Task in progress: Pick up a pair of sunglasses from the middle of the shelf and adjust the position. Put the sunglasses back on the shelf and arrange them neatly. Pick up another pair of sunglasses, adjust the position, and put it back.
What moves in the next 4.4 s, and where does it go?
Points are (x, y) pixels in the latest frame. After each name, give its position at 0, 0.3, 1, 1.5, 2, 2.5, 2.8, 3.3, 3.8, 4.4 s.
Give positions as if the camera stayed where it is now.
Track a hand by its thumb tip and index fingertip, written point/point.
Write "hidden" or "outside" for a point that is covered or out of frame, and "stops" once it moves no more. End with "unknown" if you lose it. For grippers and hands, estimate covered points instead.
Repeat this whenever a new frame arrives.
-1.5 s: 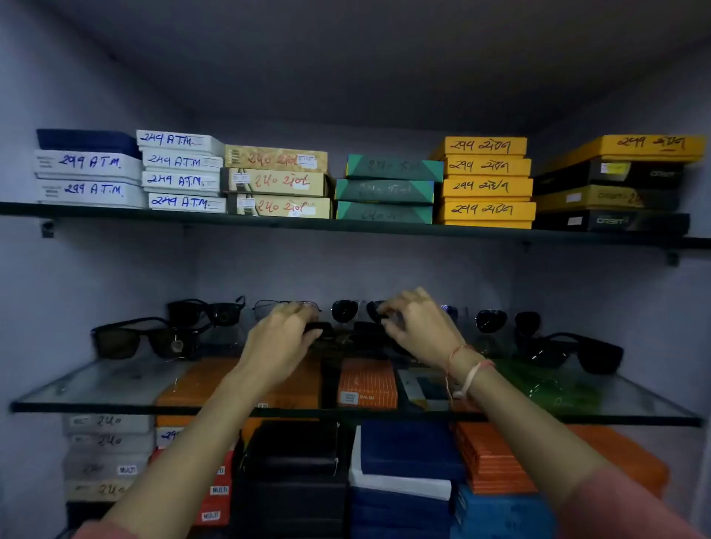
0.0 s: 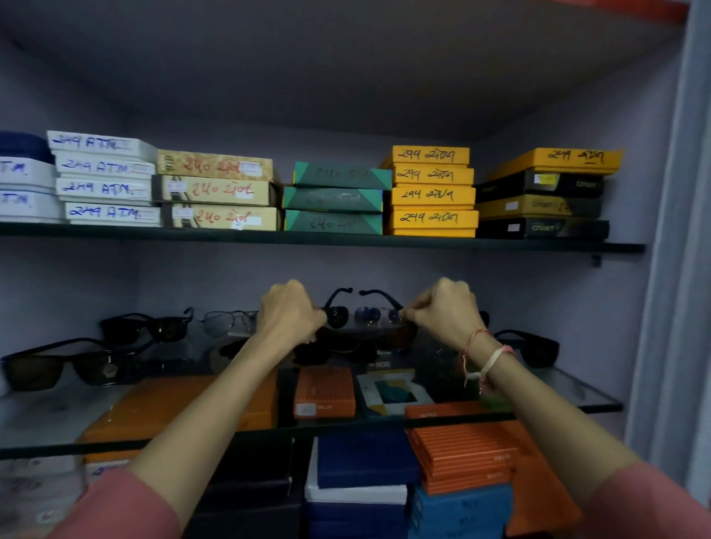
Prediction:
black sunglasses with brownish lenses: (362, 336) (417, 339) (421, 351) hidden hidden hidden hidden hidden hidden hidden
black sunglasses with dark lenses: (336, 355) (336, 355) (336, 355) (333, 355) (313, 342) (310, 335) (320, 327) (317, 335) (337, 354) (332, 353)
left hand: (318, 312)/(313, 322) (381, 318)/(373, 327) (383, 321)/(366, 328) (316, 347)/(303, 344) (286, 328)/(274, 332) (281, 316)/(268, 313) (290, 307)/(281, 299) (279, 304)/(269, 307) (287, 335)/(273, 339) (251, 343)/(234, 340)
right hand: (402, 309)/(405, 309) (459, 312)/(465, 318) (451, 325)/(463, 326) (347, 335)/(356, 334) (320, 331)/(325, 329) (344, 322)/(351, 314) (346, 290)/(349, 296) (351, 303)/(357, 306) (364, 331)/(383, 328) (360, 329)/(376, 326)

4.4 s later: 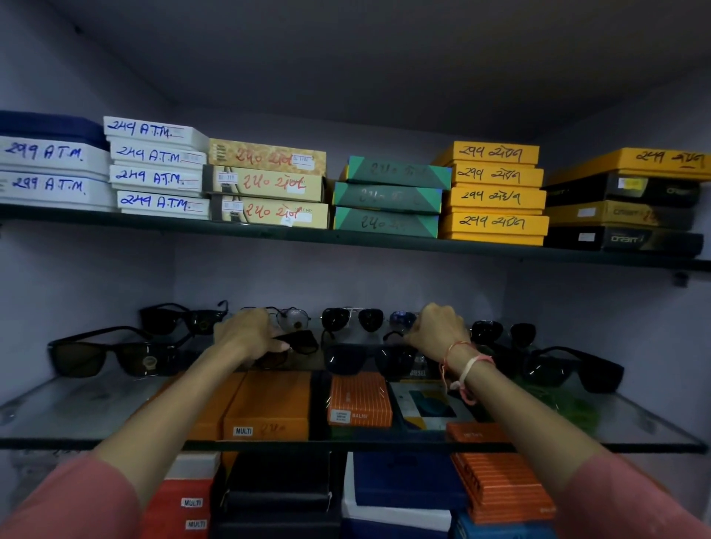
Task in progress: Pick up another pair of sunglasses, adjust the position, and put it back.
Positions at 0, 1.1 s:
dark brown-tinted sunglasses: (278, 348) (281, 330)
left hand: (289, 343)/(271, 339) (254, 325)/(237, 330)
right hand: (401, 336)/(417, 334) (298, 298)/(300, 298)

